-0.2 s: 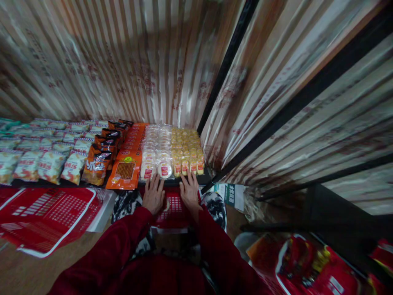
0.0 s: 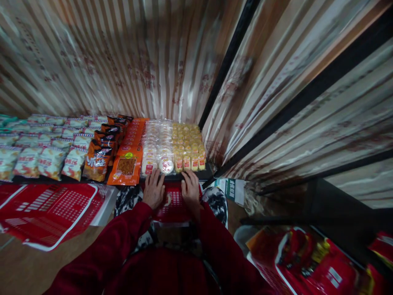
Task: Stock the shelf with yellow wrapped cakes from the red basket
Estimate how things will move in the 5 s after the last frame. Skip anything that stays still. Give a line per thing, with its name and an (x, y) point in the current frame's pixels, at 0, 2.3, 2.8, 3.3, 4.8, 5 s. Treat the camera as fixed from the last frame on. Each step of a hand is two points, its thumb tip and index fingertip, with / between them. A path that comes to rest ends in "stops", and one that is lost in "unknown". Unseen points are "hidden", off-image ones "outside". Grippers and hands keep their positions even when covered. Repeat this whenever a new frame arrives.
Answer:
clear-wrapped round white cake with red label: (165, 200) hidden hidden (167, 197) (165, 185) (167, 179)

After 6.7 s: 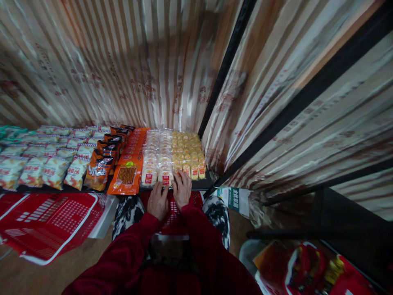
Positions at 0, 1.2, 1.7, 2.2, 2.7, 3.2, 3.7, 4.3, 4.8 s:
left hand: (163, 198)/(169, 186) (163, 195)/(168, 184) (167, 186)/(168, 182) (168, 182)/(168, 182) (163, 188)/(168, 183) (161, 192)/(167, 184) (162, 195)/(169, 185) (161, 190)/(168, 180) (152, 190)/(157, 180)
right hand: (174, 182)/(173, 174) (171, 181)/(169, 175) (179, 174)/(179, 166) (177, 169)/(178, 162) (163, 171)/(163, 163) (163, 173)/(162, 164) (165, 173)/(165, 163) (166, 170)/(164, 162) (162, 170)/(162, 161)

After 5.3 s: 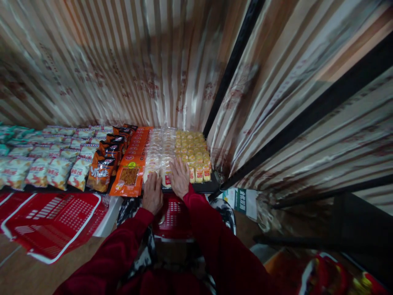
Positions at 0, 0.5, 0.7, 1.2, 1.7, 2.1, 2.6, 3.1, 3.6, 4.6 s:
left hand: (159, 191)/(162, 177) (171, 187)/(175, 176) (174, 188)/(179, 177) (187, 184)/(188, 172) (189, 178)/(190, 167) (192, 175)/(190, 163) stops
right hand: (170, 173)/(170, 163) (185, 174)/(185, 164) (190, 174)/(191, 164) (195, 170)/(197, 161) (193, 166)/(195, 157) (193, 161)/(196, 154) (192, 157)/(195, 150) (187, 155)/(189, 148) (182, 153)/(181, 147) (195, 144)/(200, 138)

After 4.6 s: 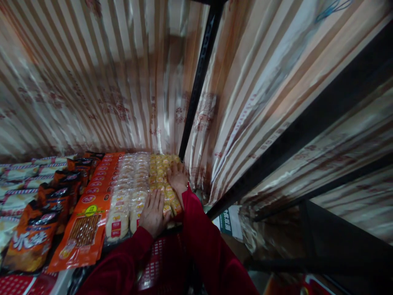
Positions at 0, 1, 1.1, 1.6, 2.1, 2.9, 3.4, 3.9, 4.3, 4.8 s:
left hand: (167, 210)/(163, 195) (167, 210)/(165, 194) (166, 210)/(164, 195) (167, 210)/(164, 195) (167, 210)/(164, 194) (169, 209)/(164, 195) (169, 210)/(164, 194) (166, 209)/(164, 196) (163, 212)/(169, 203) (143, 245)/(152, 231)
right hand: (169, 170)/(174, 162) (174, 170)/(179, 165) (175, 170)/(179, 165) (177, 166)/(180, 162) (175, 166)/(179, 162) (173, 162)/(176, 158) (171, 173)/(170, 166) (171, 216)/(172, 203) (170, 216)/(170, 202) (165, 223)/(164, 208)

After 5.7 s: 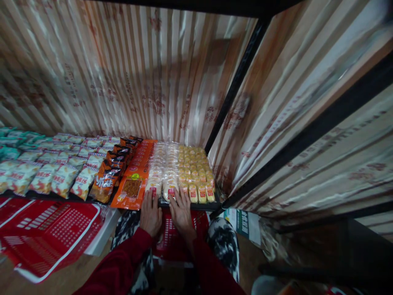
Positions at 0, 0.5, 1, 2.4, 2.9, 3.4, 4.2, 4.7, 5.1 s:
left hand: (157, 208)/(158, 194) (156, 208)/(158, 194) (156, 209)/(158, 193) (163, 208)/(168, 194) (166, 206)/(171, 194) (187, 203)/(193, 194) (200, 204)/(204, 194) (203, 204)/(207, 195) (203, 206)/(208, 198)
right hand: (173, 205)/(168, 196) (173, 204)/(168, 195) (171, 203)/(167, 194) (176, 202)/(170, 191) (193, 190)/(199, 180) (200, 188)/(209, 180) (209, 183)/(213, 176) (212, 182)/(214, 175) (212, 179)/(211, 174)

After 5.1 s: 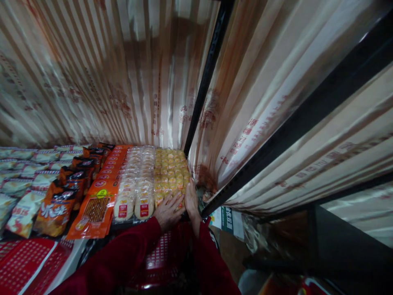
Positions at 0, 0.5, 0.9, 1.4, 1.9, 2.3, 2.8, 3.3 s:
right hand: (189, 185)/(190, 177) (188, 178)/(190, 172) (187, 174)/(189, 170) (185, 168)/(187, 165) (181, 166)/(185, 161) (183, 164)/(185, 161) (183, 163)/(185, 161) (183, 165)/(184, 165)

